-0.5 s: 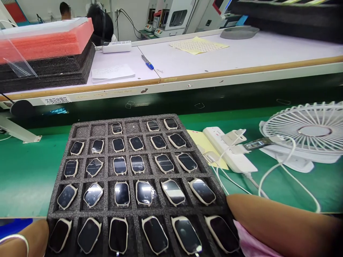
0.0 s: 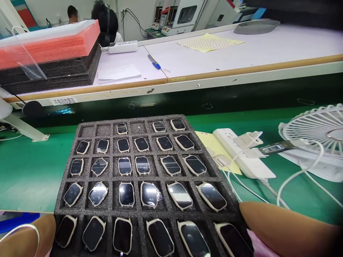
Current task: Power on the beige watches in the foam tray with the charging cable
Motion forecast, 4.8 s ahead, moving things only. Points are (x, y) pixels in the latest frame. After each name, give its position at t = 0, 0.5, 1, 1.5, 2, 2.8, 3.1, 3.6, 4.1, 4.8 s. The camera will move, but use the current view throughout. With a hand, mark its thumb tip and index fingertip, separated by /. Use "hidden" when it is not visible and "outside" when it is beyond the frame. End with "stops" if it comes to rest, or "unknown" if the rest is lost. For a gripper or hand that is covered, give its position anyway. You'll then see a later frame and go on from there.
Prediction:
beige smartwatch: hidden (112, 150) (120, 143) (124, 143) (124, 143) (101, 85) (77, 21) hidden (107, 111) (116, 131)
beige smartwatch: hidden hidden (140, 140) (142, 140) (142, 139) (136, 82) outside hidden (133, 107) (133, 131)

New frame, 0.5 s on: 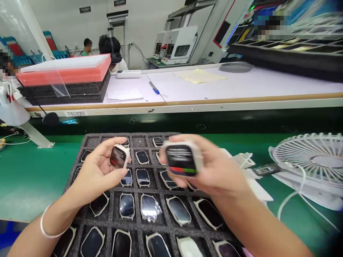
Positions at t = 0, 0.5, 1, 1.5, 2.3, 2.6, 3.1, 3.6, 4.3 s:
beige smartwatch: (120, 157) (125, 152) (128, 153) (128, 153) (117, 106) (110, 71) (110, 50) (118, 125) (122, 142)
beige smartwatch: hidden (143, 151) (145, 151) (144, 151) (142, 106) (149, 63) (154, 38) (139, 124) (137, 143)
left hand: (128, 169)/(123, 142) (134, 161)/(128, 140) (130, 157)/(128, 140) (128, 155)/(128, 143) (111, 96)/(118, 88) (113, 85)/(108, 46) (130, 77)/(111, 9) (129, 136)/(121, 108) (129, 147)/(124, 131)

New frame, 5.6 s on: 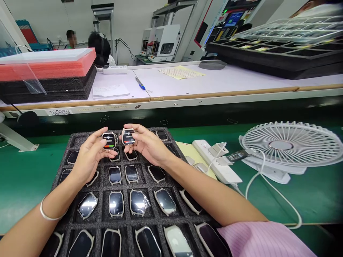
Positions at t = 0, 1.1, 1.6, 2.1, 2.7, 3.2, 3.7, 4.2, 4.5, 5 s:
beige smartwatch: (109, 140) (111, 143) (112, 146) (111, 147) (110, 145) (111, 144) (109, 146) (108, 143) (108, 142) (113, 145)
beige smartwatch: (128, 136) (126, 140) (128, 143) (127, 144) (127, 143) (126, 143) (126, 144) (126, 142) (126, 141) (128, 143)
left hand: (109, 139)/(106, 128) (115, 147)/(110, 133) (116, 147)/(112, 137) (117, 145)/(112, 140) (117, 148)/(112, 138) (118, 149)/(112, 136) (117, 145)/(111, 139) (117, 147)/(111, 136) (117, 149)/(110, 134) (117, 148)/(113, 136)
right hand: (130, 135)/(125, 127) (128, 149)/(123, 130) (126, 147)/(123, 135) (125, 142)/(123, 138) (125, 146)/(122, 136) (125, 149)/(122, 135) (124, 143)/(122, 137) (126, 148)/(122, 134) (126, 150)/(122, 133) (125, 144)/(123, 136)

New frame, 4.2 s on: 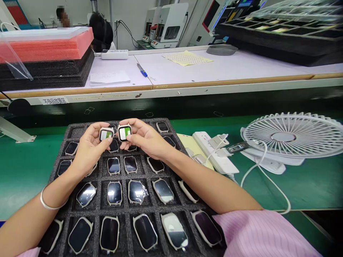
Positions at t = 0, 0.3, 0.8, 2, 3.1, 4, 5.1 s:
beige smartwatch: (106, 134) (106, 133) (111, 136) (112, 139) (112, 133) (76, 127) (75, 132)
beige smartwatch: (125, 133) (124, 132) (127, 134) (129, 135) (129, 131) (105, 132) hidden
left hand: (115, 138)/(109, 126) (115, 139)/(108, 124) (115, 138)/(112, 126) (114, 134)/(111, 131) (113, 140)/(110, 123) (84, 131)/(78, 117) (116, 132)/(110, 130)
right hand: (125, 139)/(121, 125) (124, 141)/(121, 123) (124, 135)/(122, 127) (124, 132)/(124, 130) (127, 138)/(124, 125) (103, 141)/(99, 126) (139, 126)/(145, 125)

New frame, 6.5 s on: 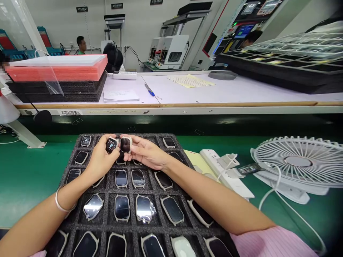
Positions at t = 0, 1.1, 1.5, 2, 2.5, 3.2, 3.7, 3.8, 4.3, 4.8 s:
beige smartwatch: (111, 145) (111, 145) (111, 145) (111, 145) (112, 145) (111, 145) (117, 144) stops

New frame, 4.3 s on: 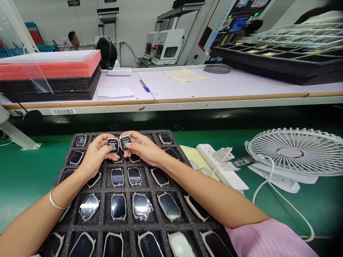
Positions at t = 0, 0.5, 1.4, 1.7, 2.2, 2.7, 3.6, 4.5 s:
beige smartwatch: (125, 143) (125, 143) (127, 143) (127, 143) (127, 142) (126, 143) (155, 234) (130, 140)
right hand: (124, 146)/(121, 137) (124, 148)/(121, 137) (123, 145)/(122, 138) (124, 146)/(123, 138) (125, 148)/(122, 137) (124, 147)/(122, 136) outside/(136, 223) (129, 145)/(126, 133)

